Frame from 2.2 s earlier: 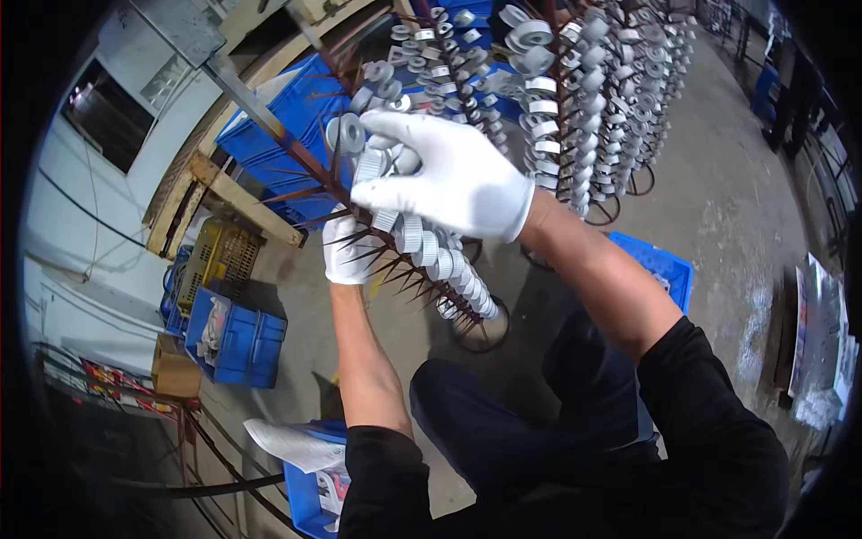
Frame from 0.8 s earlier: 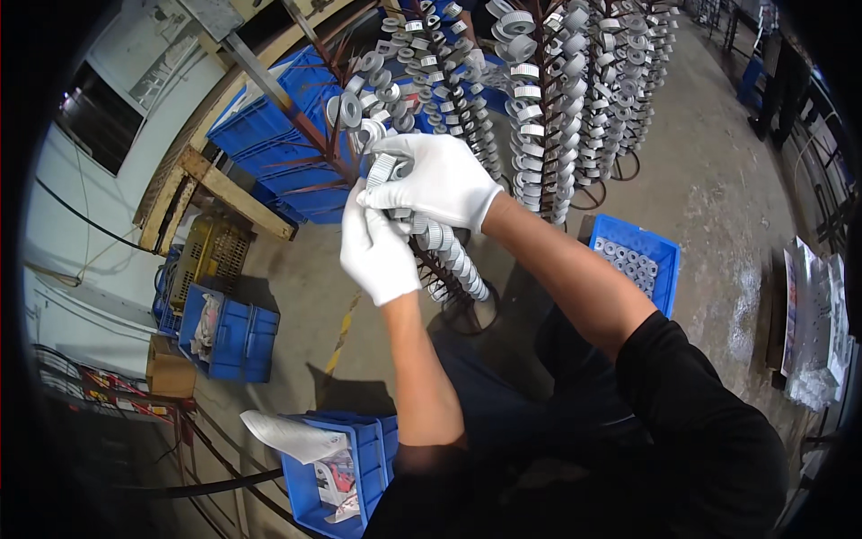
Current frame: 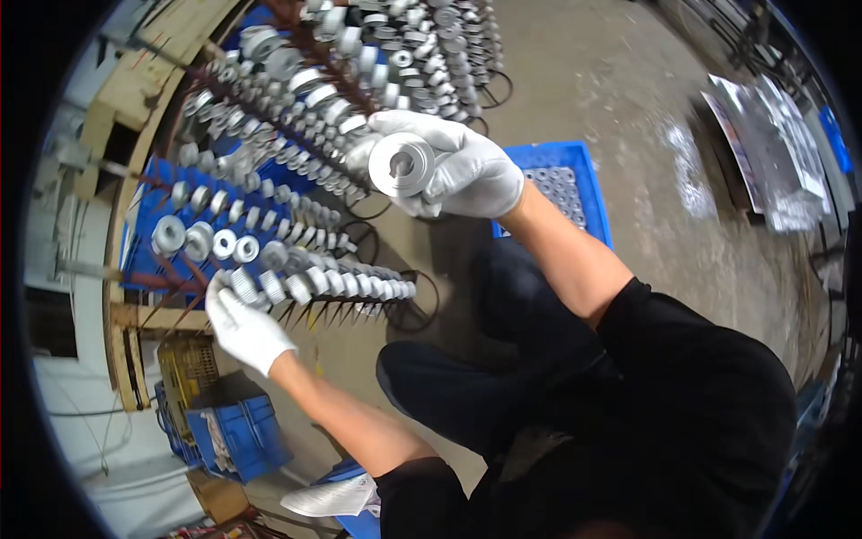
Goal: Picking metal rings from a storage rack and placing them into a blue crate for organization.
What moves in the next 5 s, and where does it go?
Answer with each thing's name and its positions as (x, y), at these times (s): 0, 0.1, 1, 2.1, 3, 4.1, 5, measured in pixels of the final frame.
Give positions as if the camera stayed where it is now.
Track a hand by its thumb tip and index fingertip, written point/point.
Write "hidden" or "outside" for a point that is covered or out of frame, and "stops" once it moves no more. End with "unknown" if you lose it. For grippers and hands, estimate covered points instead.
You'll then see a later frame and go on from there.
ribbed metal ring: (401, 164) (441, 145) (545, 171) hidden hidden hidden hidden
ribbed metal ring: (244, 286) (244, 286) (227, 291) (244, 283) (242, 275) (248, 223) hidden
ribbed metal ring: (272, 287) (272, 287) (272, 287) (272, 287) hidden (294, 285) (565, 249)
ribbed metal ring: (299, 288) (299, 288) (299, 288) (299, 288) (299, 288) (299, 288) (282, 296)
left hand: (222, 293)/(222, 275) (213, 294)/(212, 274) (189, 308)/(190, 295) (212, 305)/(198, 298) (257, 297)/(246, 279) (281, 292)/(279, 276) (245, 306)/(242, 293)
right hand: (448, 190)/(375, 130) (465, 171)/(419, 104) (557, 162)/(540, 166) (550, 256)/(557, 252) (258, 295)/(233, 254) (254, 234)/(263, 234) (561, 251)/(570, 258)

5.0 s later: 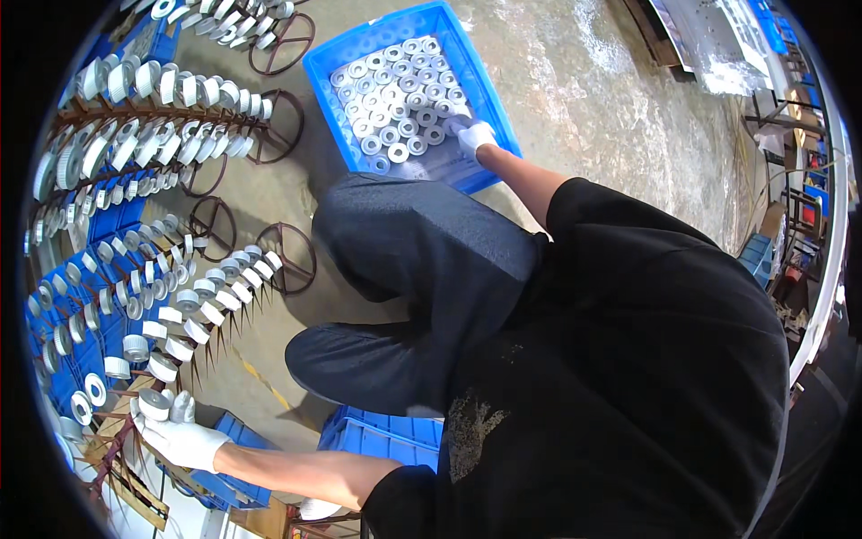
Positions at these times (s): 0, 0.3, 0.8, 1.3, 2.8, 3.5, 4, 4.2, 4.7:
ribbed metal ring: (154, 404) (154, 407) (153, 405) (178, 425) (147, 461) hidden hidden hidden hidden
left hand: (142, 418)/(133, 400) (146, 421)/(137, 404) (149, 417)/(135, 401) (194, 402)/(176, 395) (180, 360)/(169, 356) (176, 346)/(164, 335) (176, 346)/(173, 331) (170, 362)/(165, 349) (170, 366)/(163, 354)
right hand: (452, 129)/(465, 134) (455, 138)/(460, 136) (452, 112)/(457, 108) (467, 105)/(471, 102) (173, 410)/(141, 386) (176, 358)/(169, 348) (312, 135)/(353, 142) (408, 161)/(423, 159) (403, 172)/(408, 159)

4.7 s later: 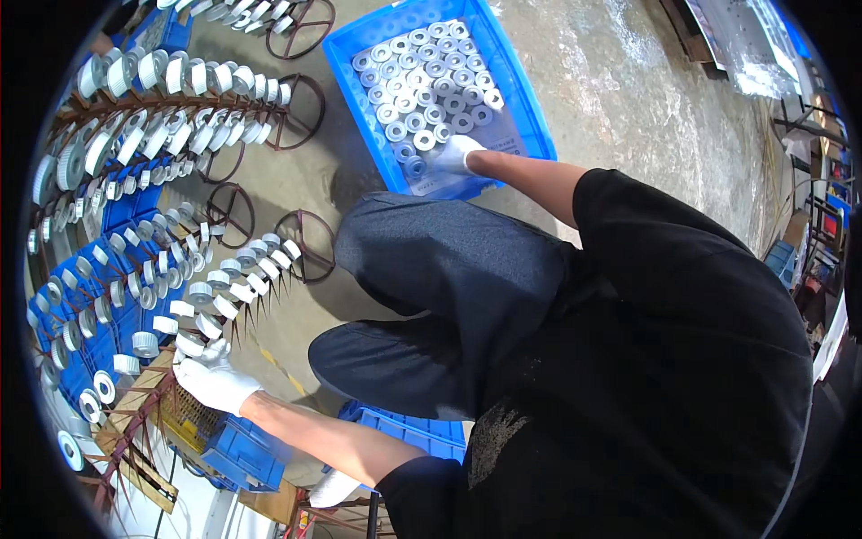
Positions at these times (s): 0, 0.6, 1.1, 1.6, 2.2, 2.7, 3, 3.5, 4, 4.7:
ribbed metal ring: (190, 344) (193, 339) (194, 334) (199, 314) hidden hidden hidden hidden hidden hidden
left hand: (182, 360)/(175, 347) (188, 359)/(177, 346) (214, 374)/(195, 353) (217, 320)/(200, 310) (237, 324)/(221, 313) (220, 317)/(215, 303) (218, 313)/(217, 300) (217, 319)/(213, 305) (226, 320)/(215, 307) (242, 298)/(233, 287)
right hand: (424, 160)/(429, 147) (438, 152)/(444, 146) (423, 150)/(422, 147) (223, 305)/(191, 281) (226, 316)/(207, 288) (206, 324)/(203, 307) (395, 130)/(409, 114) (463, 144)/(475, 141) (480, 143)/(485, 128) (265, 273)/(240, 250)

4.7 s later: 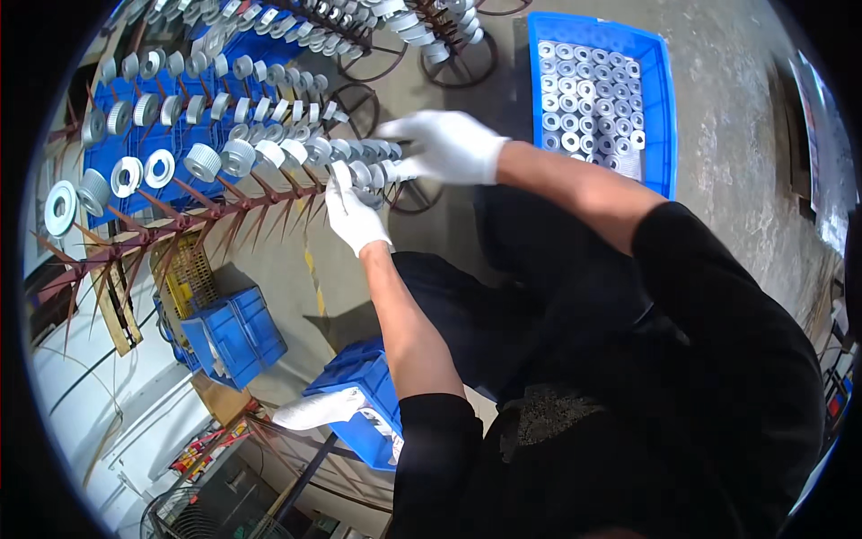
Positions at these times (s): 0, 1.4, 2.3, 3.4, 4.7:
left hand: (347, 185)/(340, 172) (343, 184)/(349, 176) (342, 181)/(348, 172) (345, 181)/(349, 171) (374, 201)/(368, 188)
right hand: (407, 167)/(390, 134) (464, 115)/(471, 114) (616, 163)/(629, 160) (631, 150)/(634, 151) (533, 147)/(522, 129)

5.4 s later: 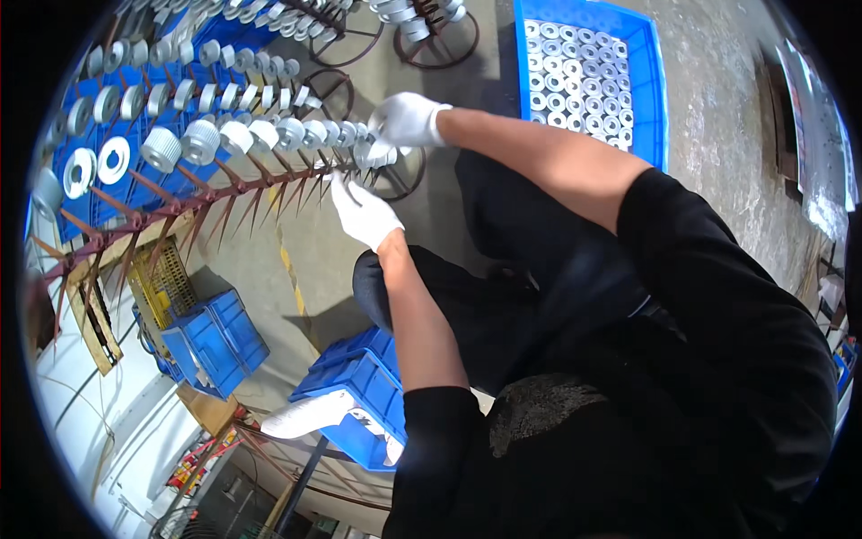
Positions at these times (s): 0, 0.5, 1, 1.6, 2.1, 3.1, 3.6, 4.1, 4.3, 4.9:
left hand: (354, 180)/(342, 167) (347, 168)/(347, 157) (343, 173)/(346, 162) (343, 171)/(345, 164) (343, 170)/(347, 163) (330, 172)/(333, 165) (331, 172)/(336, 166) (344, 177)/(336, 165) (347, 179)/(334, 166) (361, 193)/(360, 182)
right hand: (382, 155)/(380, 138) (364, 171)/(368, 161) (366, 172)/(365, 163) (383, 139)/(391, 125) (558, 168)/(565, 166) (539, 161)/(543, 157) (549, 165)/(553, 160) (564, 165)/(565, 159) (562, 160)/(565, 155) (571, 150)/(575, 148)

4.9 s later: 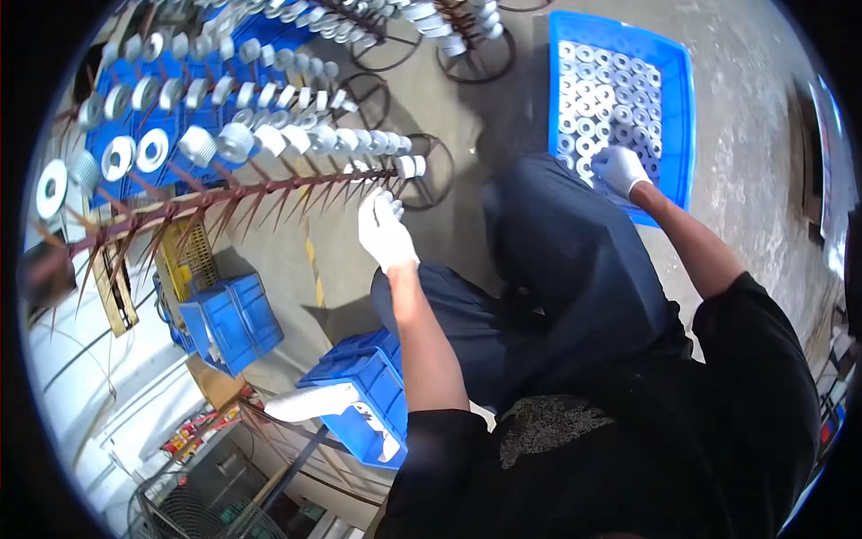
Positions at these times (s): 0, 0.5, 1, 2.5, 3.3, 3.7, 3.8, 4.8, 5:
ribbed metal ring: (419, 166) (419, 166) (419, 166) hidden (637, 171) hidden hidden hidden hidden
left hand: (384, 200)/(384, 190) (267, 256)/(237, 247) (210, 348)/(192, 334) (429, 160)/(443, 159) (417, 151)/(431, 152) (387, 172)/(401, 170) (383, 174)/(397, 172) (338, 204)/(349, 195) (332, 175)/(331, 165)
right hand: (594, 173)/(599, 171) (259, 118)/(261, 76) (325, 81)/(346, 74) (410, 159)/(421, 157) (621, 185)/(634, 186) (598, 192)/(609, 188) (601, 192)/(610, 188) (567, 134)/(569, 130) (397, 181)/(407, 160)

